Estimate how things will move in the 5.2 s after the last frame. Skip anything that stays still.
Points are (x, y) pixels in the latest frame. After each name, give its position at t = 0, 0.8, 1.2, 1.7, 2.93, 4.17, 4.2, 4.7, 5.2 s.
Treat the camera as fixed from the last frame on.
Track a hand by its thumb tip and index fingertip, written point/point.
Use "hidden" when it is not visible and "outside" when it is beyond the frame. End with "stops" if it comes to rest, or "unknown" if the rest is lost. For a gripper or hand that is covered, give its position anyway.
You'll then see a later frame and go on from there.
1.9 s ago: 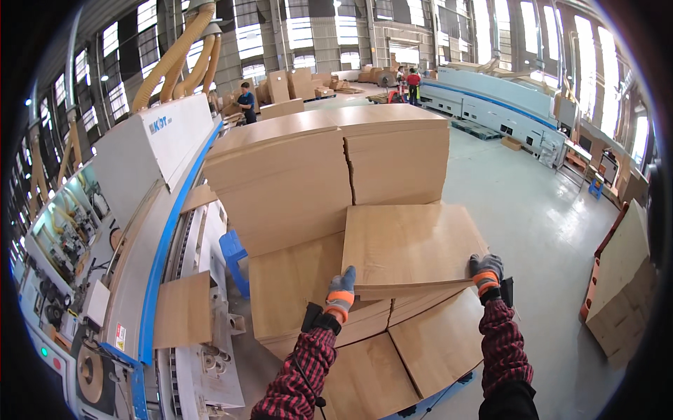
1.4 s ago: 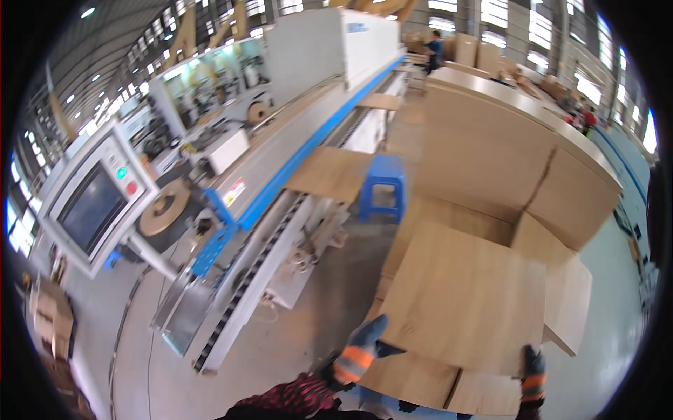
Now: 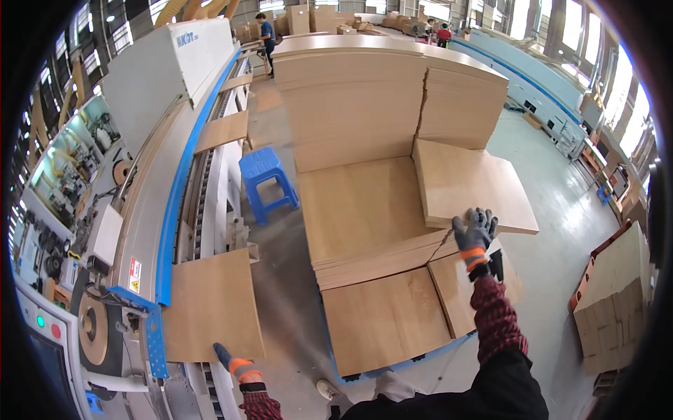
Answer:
light wood panel: (210, 307) (214, 109) stops
light wood panel: (473, 187) (461, 186) (442, 214) (284, 354) (213, 288) (164, 214) stops
light wood panel: hidden hidden (478, 181) (478, 181) (465, 188) (276, 362) (271, 364) (222, 360) (209, 308)
left hand: (218, 347)/(222, 337) (405, 211)/(404, 214) (369, 238)/(370, 236) outside/(247, 419) (210, 331)/(219, 324) outside/(242, 414) outside/(242, 416) (236, 407)/(239, 398) (211, 348)/(219, 337)
right hand: (452, 222)/(469, 211) (520, 207)/(527, 219) (502, 246)/(499, 253) (377, 341)/(372, 337) (515, 204)/(528, 210) (353, 359)/(352, 361) (345, 364)/(344, 366) (269, 389)/(269, 387) (450, 237)/(455, 228)

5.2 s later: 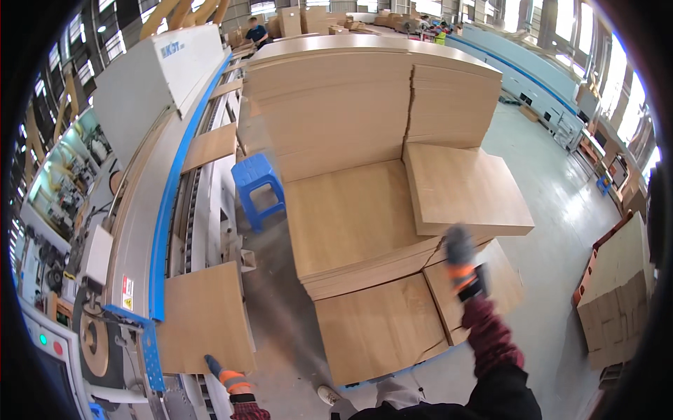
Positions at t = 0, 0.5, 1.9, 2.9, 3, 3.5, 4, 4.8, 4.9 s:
light wood panel: (205, 318) (209, 96) stops
light wood panel: (466, 189) (455, 192) (201, 396) (208, 292) (149, 181) stops
light wood panel: hidden hidden (452, 214) (468, 192) (471, 193) (474, 189) (449, 210) (419, 223) (419, 223)
left hand: (206, 358)/(215, 348) (386, 235)/(377, 224) outside/(251, 419) (232, 314)/(224, 309) (294, 291)/(286, 280) (425, 206)/(409, 215) (417, 247)/(384, 247) (220, 392)/(201, 389) (223, 399)/(203, 395)
right hand: (446, 246)/(451, 235) (517, 219)/(524, 227) (269, 403)/(267, 401) (515, 214)/(524, 222) (518, 216)/(521, 225) (516, 216)/(521, 226) (506, 225)/(510, 231) (389, 248)/(402, 233) (381, 244)/(394, 230)

